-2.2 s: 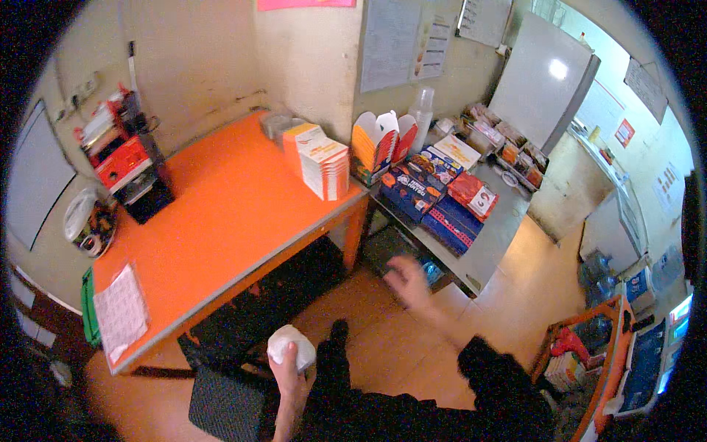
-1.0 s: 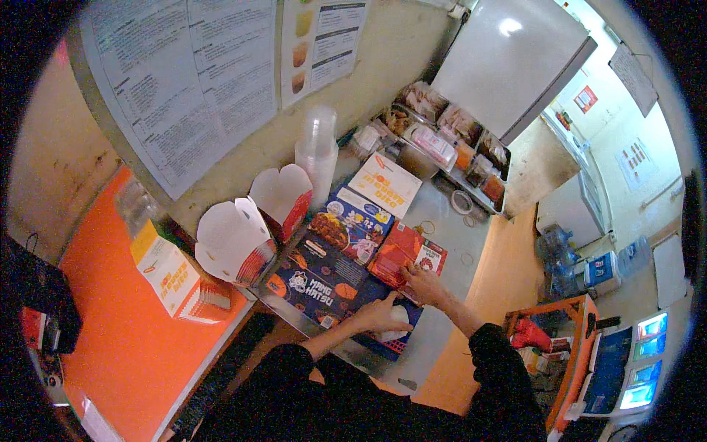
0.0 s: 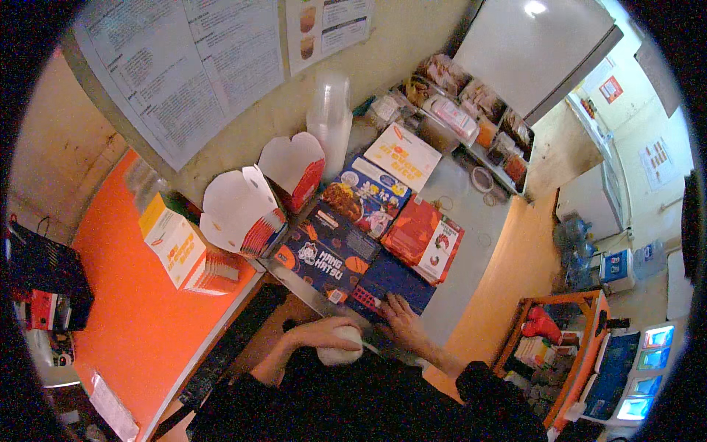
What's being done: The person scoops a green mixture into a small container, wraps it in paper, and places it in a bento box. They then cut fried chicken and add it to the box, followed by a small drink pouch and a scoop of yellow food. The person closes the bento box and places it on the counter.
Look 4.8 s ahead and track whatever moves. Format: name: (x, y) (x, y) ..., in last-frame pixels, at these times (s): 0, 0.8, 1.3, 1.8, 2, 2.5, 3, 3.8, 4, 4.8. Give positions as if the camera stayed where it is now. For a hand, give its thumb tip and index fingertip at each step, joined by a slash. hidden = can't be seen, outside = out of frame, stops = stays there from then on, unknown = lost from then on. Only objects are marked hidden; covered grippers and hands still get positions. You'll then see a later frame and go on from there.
white paper-wrapped rice ball: (340, 346) (364, 338) (287, 329) (286, 327) (283, 289) (290, 275) outside outside outside hidden
blue and pink cardboard meal box: (391, 291) (390, 295) (349, 326) (309, 330) (288, 298) (300, 297) outside outside outside hidden
colorful paper takeout carton with white interior: (240, 208) (240, 208) (240, 208) (249, 211) (256, 203) (218, 198) (194, 403) outside outside hidden
left hand: (358, 349)/(359, 333) (381, 339)/(380, 300) (291, 312)/(305, 316) (297, 320)/(269, 274) (302, 290)/(258, 240) (306, 268)/(263, 238) outside outside outside unknown
right hand: (381, 324)/(386, 300) (416, 312)/(412, 300) (378, 355)/(358, 348) (274, 233)/(262, 215) (261, 213)/(264, 209) (261, 204)/(258, 199) (217, 423)/(212, 413) unknown

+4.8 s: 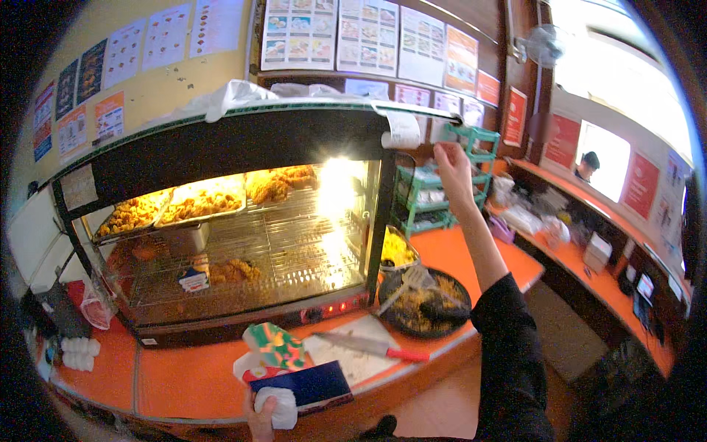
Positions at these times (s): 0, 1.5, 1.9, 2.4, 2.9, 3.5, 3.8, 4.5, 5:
white paper-wrapped rice ball: (276, 407) (332, 389) (331, 394) (336, 394) (340, 388) (338, 380) (338, 379) (401, 351) (474, 311)
blue and pink cardboard meal box: (306, 389) (345, 364) (343, 369) (348, 367) (353, 363) (354, 358) (357, 357) (423, 333) (493, 301)
colorful paper takeout carton with white interior: (273, 352) (302, 347) (302, 352) (309, 352) (316, 344) (321, 335) (323, 333) (387, 298) (464, 264)
white paper receipt: (400, 129) (394, 137) (388, 131) (390, 129) (398, 140) (402, 146) (406, 161) (508, 224) (529, 234)
left hand: (266, 397)/(251, 385) (323, 382)/(302, 378) (319, 387)/(299, 384) (328, 385)/(307, 388) (332, 377)/(313, 379) (331, 368)/(310, 369) (330, 367)/(315, 367) (385, 339)/(389, 338) (453, 303)/(464, 298)
right hand: (432, 148)/(434, 148) (392, 132)/(395, 112) (391, 117)/(389, 111) (404, 146)/(410, 137) (417, 144)/(410, 153) (413, 155)/(408, 165) (414, 165)/(408, 174) (513, 225)/(510, 230) (530, 246)/(531, 242)

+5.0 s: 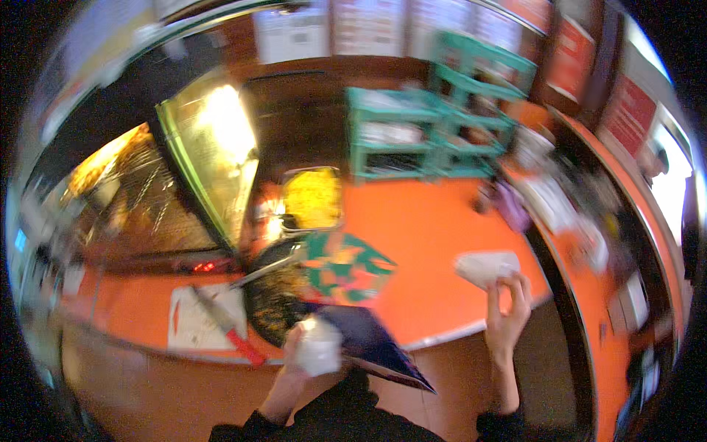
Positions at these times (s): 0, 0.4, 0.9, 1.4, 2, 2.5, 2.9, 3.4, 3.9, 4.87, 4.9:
white paper-wrapped rice ball: (318, 347) (350, 318) (335, 329) (409, 269) (400, 279) (459, 257) (464, 263) (465, 245) (489, 255) (468, 272) (470, 270)
blue and pink cardboard meal box: (370, 345) (394, 295) (365, 301) (430, 253) (417, 260) (419, 263) (411, 269) (439, 273) (441, 274) (441, 265) (445, 263)
colorful paper takeout carton with white interior: (342, 269) (345, 246) (314, 265) (394, 236) (376, 224) stops
white paper receipt: (486, 269) (451, 244) (427, 278) (439, 302) (440, 296) stops
left hand: (287, 322)/(316, 320) (322, 305)/(346, 296) (313, 318)/(330, 307) (406, 248)/(400, 254) (400, 263)/(375, 265) (424, 266)/(409, 261) (414, 291)/(407, 282) (447, 285)/(444, 275) (448, 297)/(446, 278) (451, 283)/(445, 287) (453, 281)/(446, 283)
right hand: (491, 286)/(498, 279) (469, 236)/(470, 230) (440, 287)/(432, 277) (437, 299)/(436, 286) (449, 277)/(450, 259) (465, 251)/(455, 248) (468, 260)/(459, 256) (474, 231)/(460, 234) (499, 243)/(487, 244) (478, 257)/(466, 261) (481, 256)/(469, 259)

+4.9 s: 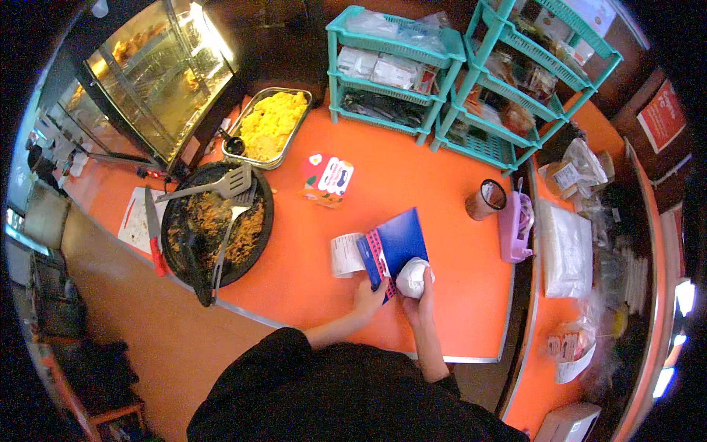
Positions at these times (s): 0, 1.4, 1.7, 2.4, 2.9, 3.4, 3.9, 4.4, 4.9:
white paper-wrapped rice ball: (413, 277) (283, 267) (308, 247) (323, 223) stops
blue and pink cardboard meal box: (393, 252) (294, 262) (317, 237) (334, 220) stops
white paper receipt: (347, 254) (347, 254) (347, 254) (368, 166) (343, 314) (206, 351) (361, 322) (416, 293) (422, 264)
black mesh cup: (486, 199) (486, 199) (486, 199) (486, 199) (486, 199) (486, 199) (486, 199) (486, 199) (469, 212)
left hand: (387, 278)/(382, 275) (253, 251)/(272, 230) (271, 219)/(276, 204) (362, 301)/(365, 291) (367, 306)/(369, 294) (219, 311)/(219, 303) (369, 271)/(358, 251) (404, 325)/(406, 287) (410, 311)/(404, 257)
right hand: (432, 270)/(419, 264) (424, 207)/(424, 203) (393, 225)/(399, 227) (378, 177)/(383, 175) (381, 291)/(379, 291) (274, 362)/(272, 348) (384, 330)/(409, 309) (449, 283)/(459, 262) (471, 233)/(471, 227)

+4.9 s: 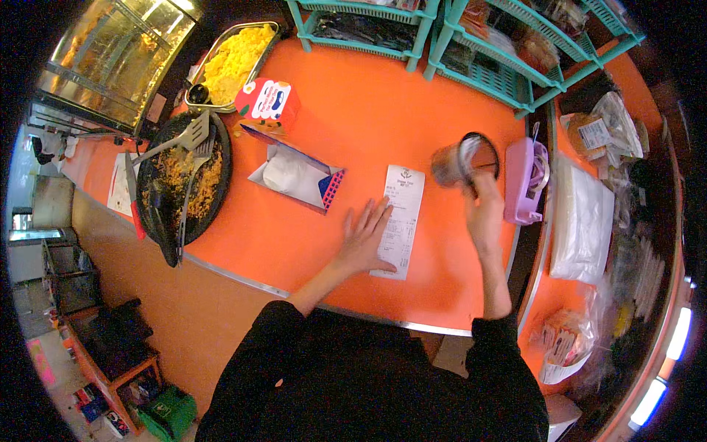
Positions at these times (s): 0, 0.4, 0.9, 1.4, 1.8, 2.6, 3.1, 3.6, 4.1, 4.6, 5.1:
black mesh cup: (464, 161) (420, 193) stops
fried chicken piece: hidden hidden hidden hidden hidden (60, 103) (60, 103) (60, 103) (50, 126) (131, 235) (352, 170)
sliding glass door with handle: hidden hidden hidden hidden (51, 140) (54, 124) (48, 132) (48, 132) hidden hidden hidden
sliding glass door with handle: hidden hidden hidden hidden (88, 96) (88, 96) (88, 96) (88, 96) (88, 96) (86, 95) (71, 100)
left hand: (390, 270)/(386, 208) (386, 277)/(387, 244) (229, 299)/(236, 309) (113, 271)/(119, 253) (82, 227)/(83, 222) (56, 151)/(56, 152) (62, 165)/(59, 166) (67, 167)/(65, 165) (75, 156)/(78, 153) (85, 121)/(77, 114) (83, 107)/(68, 113)
right hand: (466, 188)/(467, 180) (424, 219)/(423, 205) (250, 283)/(249, 280) (138, 255)/(139, 253) (84, 187)/(85, 185) (57, 129)/(55, 126) (72, 144)/(76, 138) (55, 137)/(55, 123) (58, 130)/(51, 123) (128, 236)/(140, 229) (346, 167)/(362, 168)

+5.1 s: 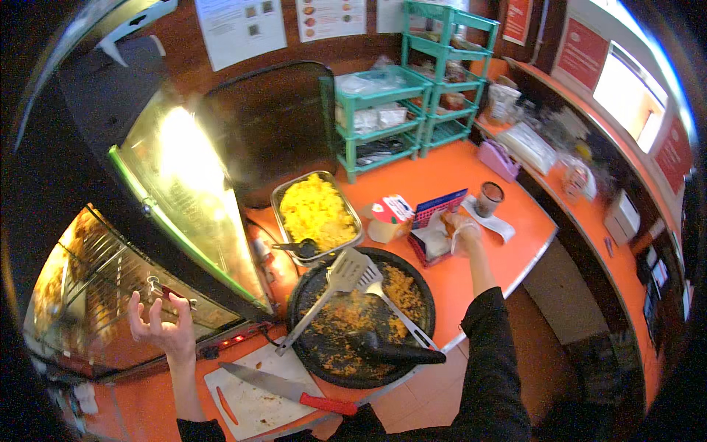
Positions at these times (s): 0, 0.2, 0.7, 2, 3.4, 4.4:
colorful paper takeout carton with white interior: (390, 218) (390, 218) (384, 197) (174, 413) stops
breaded chicken cutlet: hidden hidden hidden (83, 239) (248, 394) (248, 394)
red-handled knife: (287, 389) (287, 389) (287, 389) (287, 389) (297, 376) (283, 390)
sliding glass door with handle: (122, 293) (101, 306) (79, 325) (76, 342) stops
left hand: (167, 293)/(152, 296) (144, 310)/(123, 317) (117, 325)/(93, 332) (111, 386)/(111, 381) (223, 401)/(220, 390) (246, 389)/(237, 367)
right hand: (448, 223)/(449, 220) (442, 215)/(456, 204) (398, 200)/(403, 184) (91, 234)/(93, 214) (326, 407)/(331, 395) (309, 414)/(316, 407)

